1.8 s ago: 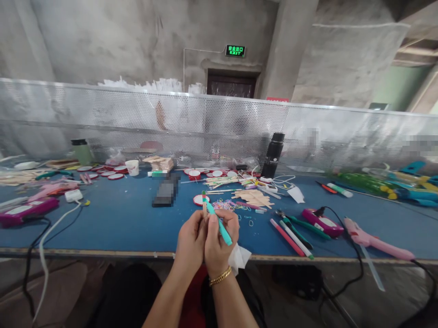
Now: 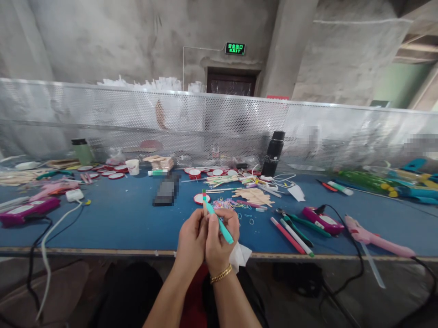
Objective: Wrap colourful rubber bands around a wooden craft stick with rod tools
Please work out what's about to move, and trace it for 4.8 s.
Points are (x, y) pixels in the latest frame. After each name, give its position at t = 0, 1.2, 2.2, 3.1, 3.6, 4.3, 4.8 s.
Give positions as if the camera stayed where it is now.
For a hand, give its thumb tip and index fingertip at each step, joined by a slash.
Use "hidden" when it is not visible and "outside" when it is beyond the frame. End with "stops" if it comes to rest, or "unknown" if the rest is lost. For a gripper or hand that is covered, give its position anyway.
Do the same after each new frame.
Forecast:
turquoise marker pen: (219, 222) (220, 222) (221, 222) (222, 224) (221, 223) (222, 215) (222, 214)
right hand: (217, 215)/(215, 215) (216, 215)/(214, 216) (218, 215)/(216, 216) (219, 215)/(217, 215) (219, 214)/(217, 215) (217, 208)/(215, 204) (213, 207)/(216, 206)

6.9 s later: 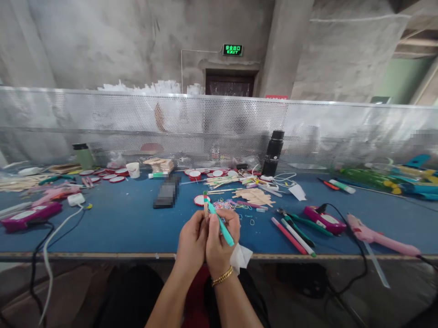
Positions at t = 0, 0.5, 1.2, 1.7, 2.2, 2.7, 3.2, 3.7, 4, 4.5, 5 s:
turquoise marker pen: (220, 224) (225, 219) (223, 215) (225, 213) (226, 214) (225, 214) (225, 212) (226, 214) (226, 212) (226, 215) (225, 212)
left hand: (210, 217)/(210, 228) (208, 217)/(210, 226) (208, 215)/(212, 222) (206, 215)/(210, 215) (211, 215)/(216, 223) (209, 215)/(211, 224) (210, 217)/(213, 225) (211, 217)/(211, 227) (212, 216)/(214, 225) stops
right hand: (216, 215)/(216, 215) (220, 211)/(216, 209) (213, 206)/(213, 206) (215, 206)/(217, 204) stops

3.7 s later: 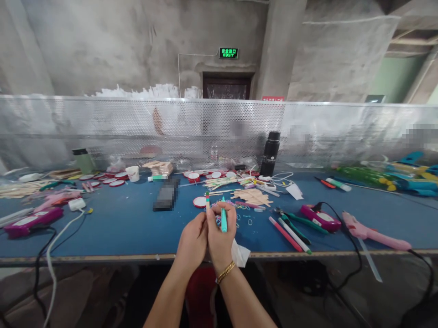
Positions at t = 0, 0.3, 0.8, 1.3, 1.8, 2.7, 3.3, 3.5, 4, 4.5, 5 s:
wooden craft stick with coloured stripes: (208, 207) (207, 208) (208, 210) (207, 208) (207, 207) (208, 210) (203, 216) (203, 215) (202, 208) stops
left hand: (209, 218)/(210, 228) (210, 217)/(213, 226) (210, 218)/(214, 225) (209, 217)/(213, 225) (210, 216)/(216, 221) (212, 218)/(212, 219) (205, 217)/(210, 232) (206, 216)/(213, 227) (210, 211)/(212, 223) (205, 209)/(206, 225) (206, 213)/(209, 226)
right hand: (210, 209)/(216, 207) (210, 209)/(216, 207) (212, 209)/(216, 206) (212, 208)/(216, 206) (211, 207)/(217, 206) (211, 210)/(220, 207) (228, 211)/(223, 207) (226, 213)/(221, 208) (221, 205)/(221, 209) (222, 203)/(222, 206) (216, 209)/(215, 214)

